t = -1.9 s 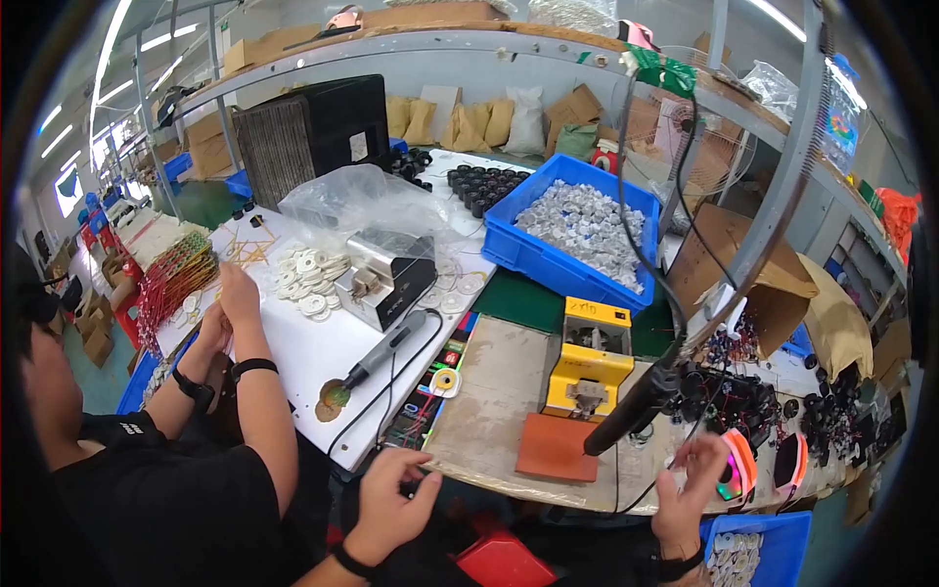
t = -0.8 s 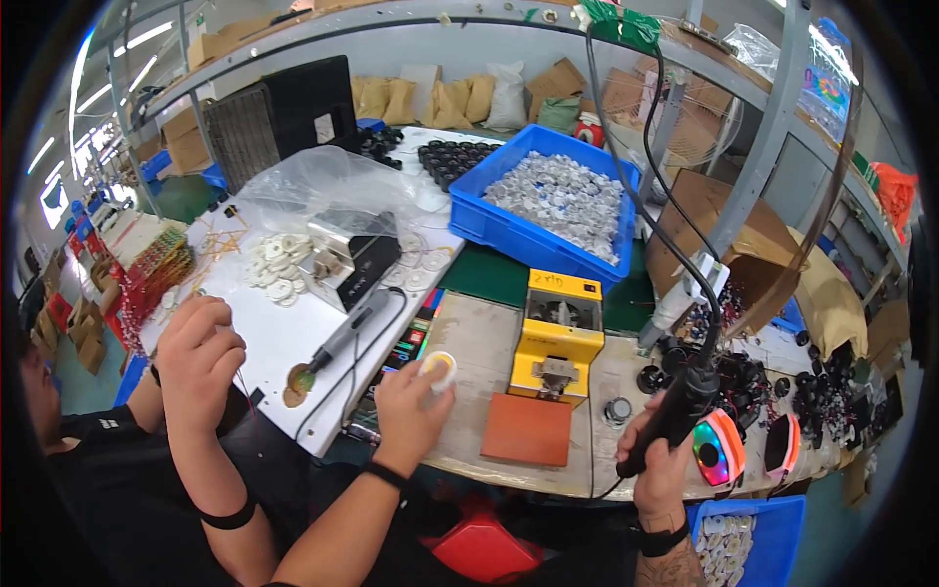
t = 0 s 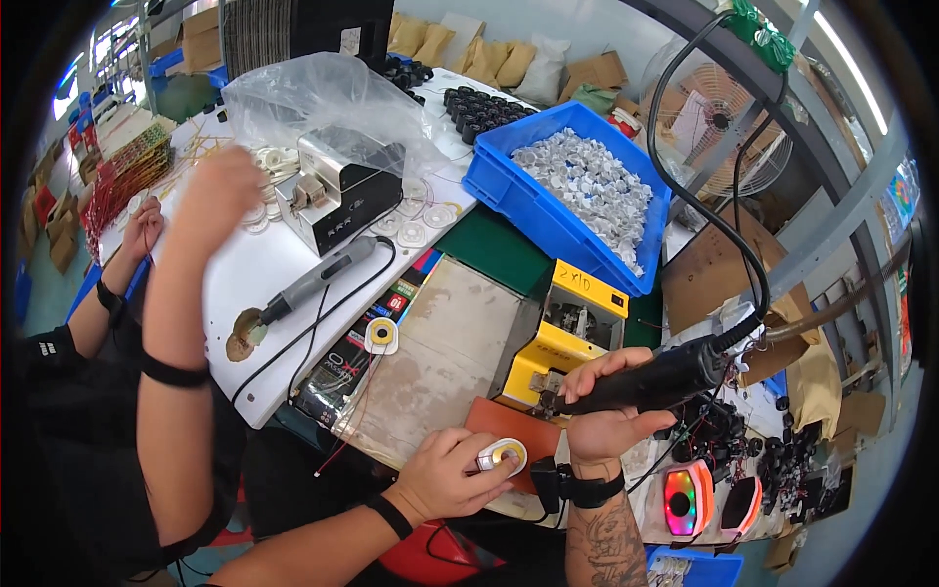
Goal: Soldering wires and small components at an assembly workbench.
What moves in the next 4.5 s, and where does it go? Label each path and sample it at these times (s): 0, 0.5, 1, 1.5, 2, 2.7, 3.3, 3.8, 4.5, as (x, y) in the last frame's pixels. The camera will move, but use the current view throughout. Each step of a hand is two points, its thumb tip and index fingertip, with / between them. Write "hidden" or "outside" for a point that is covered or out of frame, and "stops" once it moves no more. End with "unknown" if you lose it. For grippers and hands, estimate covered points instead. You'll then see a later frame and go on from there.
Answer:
black corded electric screwdriver: (646, 383) (645, 384) (635, 375) (630, 425) (631, 428) (622, 427) (637, 379) (641, 418) (599, 436)
right hand: (682, 425)/(611, 368) (688, 432)/(619, 367) (677, 412)/(606, 363) (686, 471)/(599, 404) (683, 474)/(599, 413) (675, 467)/(590, 410) (680, 421)/(613, 364) (700, 460)/(615, 393) (652, 483)/(563, 419)

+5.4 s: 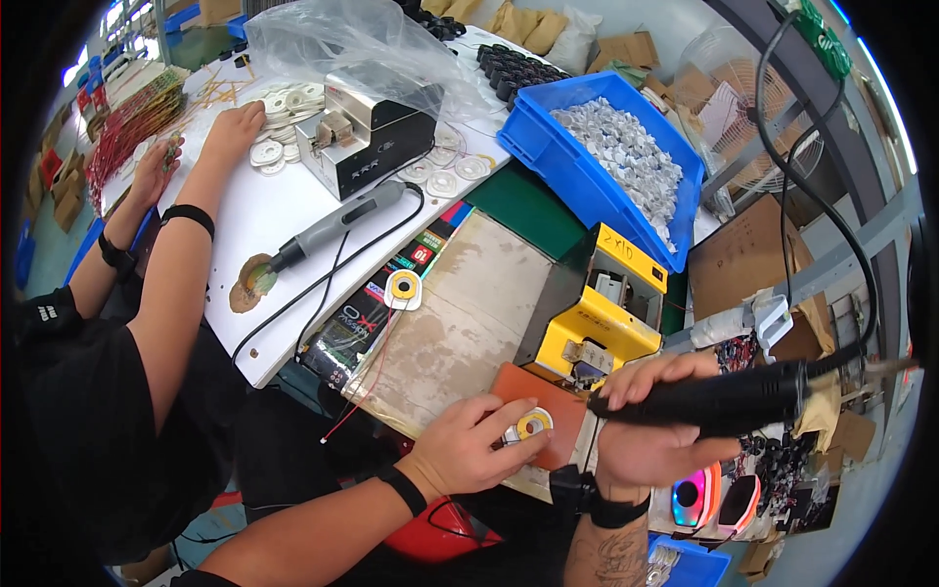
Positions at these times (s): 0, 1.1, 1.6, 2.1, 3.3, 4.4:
black corded electric screwdriver: (701, 401) (701, 374) (689, 363) (675, 406) (688, 363) (680, 408)
white and yellow wired ring module: (530, 426) (457, 362) (447, 367) stops
left hand: (518, 453)/(545, 436) (460, 394)/(463, 361) (519, 454)/(534, 433) (521, 449)/(530, 433) (519, 451)/(532, 431) (522, 457)/(542, 437)
right hand: (741, 461)/(668, 371) (732, 423)/(668, 350) (733, 408)/(662, 343) (722, 459)/(641, 387) (724, 410)/(659, 344) (731, 458)/(653, 381)

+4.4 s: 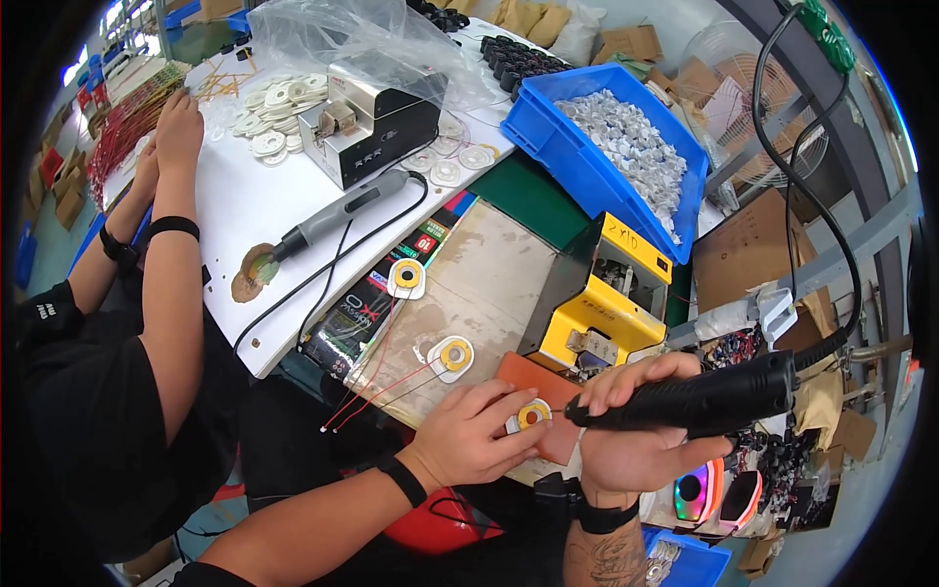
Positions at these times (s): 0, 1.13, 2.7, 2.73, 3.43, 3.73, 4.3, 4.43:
black corded electric screwdriver: (687, 399) (647, 399) (706, 439) (706, 436) (705, 393) (737, 376) (690, 353) (667, 337)
white and yellow wired ring module: (531, 418) (526, 417) (479, 359) stops
white and yellow wired ring module: hidden hidden (408, 273) (407, 272) (412, 282) (447, 298) (550, 425) (525, 418)
left hand: (526, 448)/(546, 428) (526, 449)/(534, 434) (437, 302)/(430, 276) (429, 295)/(420, 269) (411, 303)/(415, 279) (449, 337)/(457, 300) (532, 455)/(545, 440) (521, 454)/(534, 437)
right hand: (737, 451)/(659, 370) (701, 445)/(618, 376) (738, 478)/(681, 418) (739, 476)/(682, 417) (725, 442)/(658, 370) (760, 423)/(699, 348) (714, 394)/(658, 322) (691, 385)/(635, 312)

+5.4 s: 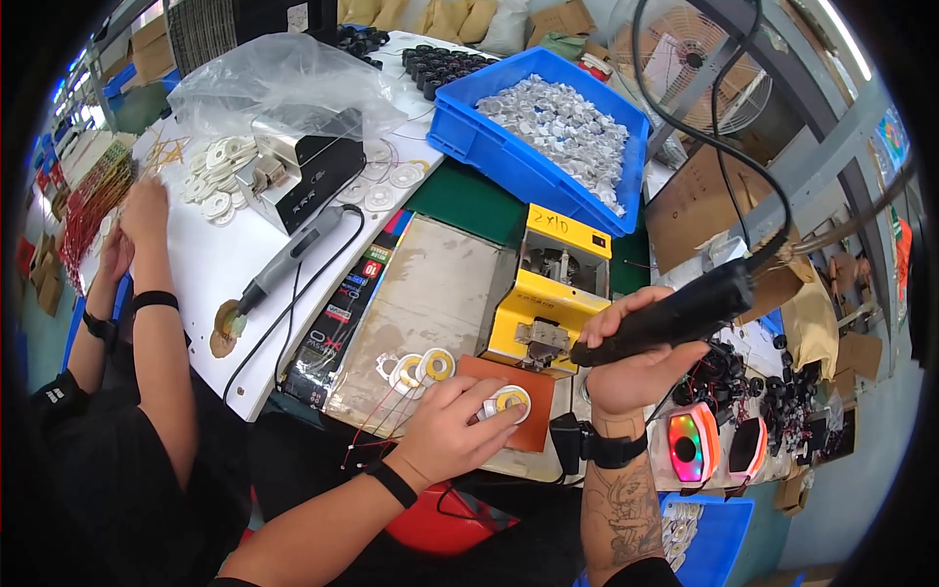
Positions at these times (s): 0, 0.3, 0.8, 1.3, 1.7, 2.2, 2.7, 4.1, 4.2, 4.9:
black corded electric screwdriver: (668, 318) (636, 314) (636, 314) (639, 359) (633, 362) (675, 324) (699, 240) (637, 369) (633, 373) (644, 317)
right hand: (706, 352)/(632, 299) (678, 352)/(599, 303) (685, 347)/(603, 303) (694, 402)/(603, 344) (680, 401)/(597, 350) (741, 339)/(648, 308) (744, 243)/(689, 218) (671, 420)/(607, 352) (662, 423)/(603, 355) (668, 367)/(611, 298)

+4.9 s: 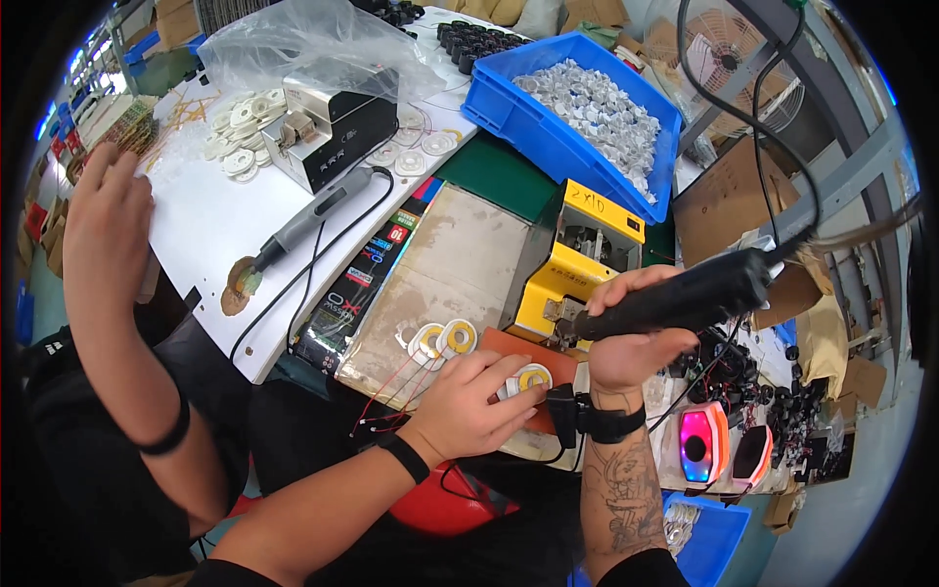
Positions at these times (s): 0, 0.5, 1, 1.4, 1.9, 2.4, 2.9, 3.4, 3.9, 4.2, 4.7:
black corded electric screwdriver: (678, 299) (668, 313) (640, 357) (640, 353) (637, 342) (638, 341) (639, 342) (637, 333) (640, 336) (642, 336) (650, 360)
right hand: (702, 351)/(644, 278) (706, 358)/(638, 293) (676, 417)/(603, 333) (677, 410)/(606, 329) (676, 396)/(602, 322) (675, 392)/(602, 324) (685, 392)/(606, 325) (684, 377)/(606, 320) (690, 374)/(611, 320) (694, 374)/(616, 320) (706, 392)/(620, 344)

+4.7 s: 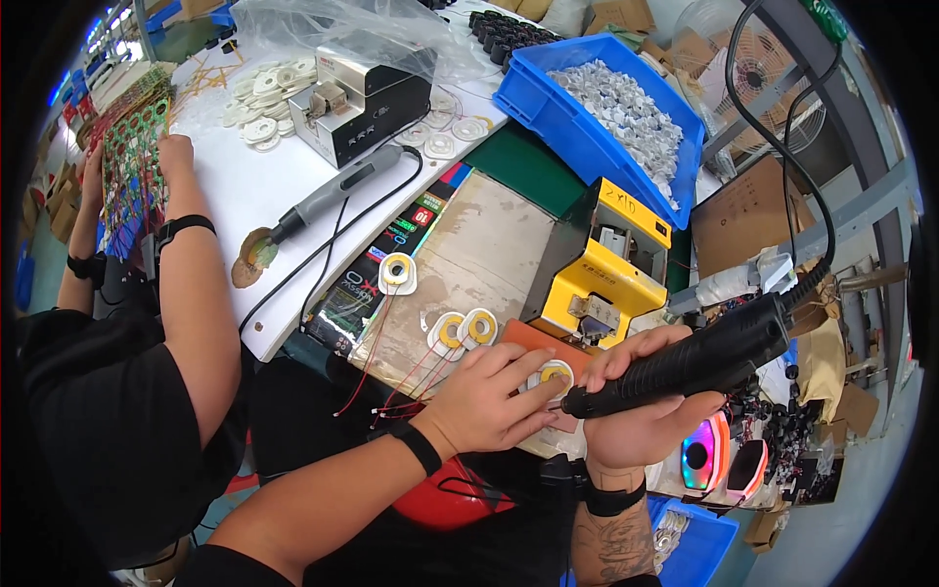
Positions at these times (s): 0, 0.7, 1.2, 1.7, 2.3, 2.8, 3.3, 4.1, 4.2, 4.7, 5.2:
black corded electric screwdriver: (681, 364) (674, 393) (683, 366) (673, 373) (661, 373) (739, 426) (720, 469) (712, 459) (712, 459) (731, 413) (719, 374)
white and yellow wired ring module: (552, 379) (551, 379) (550, 380) (549, 380) (545, 380) (556, 380) (515, 328) (493, 315) (493, 315) (490, 337) (509, 361)
left hand: (547, 415)/(562, 385) (543, 415)/(561, 385) (541, 414)/(562, 393) (543, 416)/(559, 395) (541, 413)/(551, 396) (549, 406)/(569, 387) (518, 359)/(519, 311) (461, 333)/(483, 257) (451, 327)/(474, 253) (490, 358)/(492, 309) (516, 381)/(518, 336)
right hand: (731, 399)/(652, 347) (709, 452)/(640, 367) (722, 423)/(655, 342) (706, 432)/(643, 347) (684, 429)/(624, 346) (763, 488)/(707, 391) (743, 512)/(689, 448) (724, 504)/(678, 435) (725, 502)/(679, 433) (741, 464)/(692, 381) (739, 422)/(683, 344)

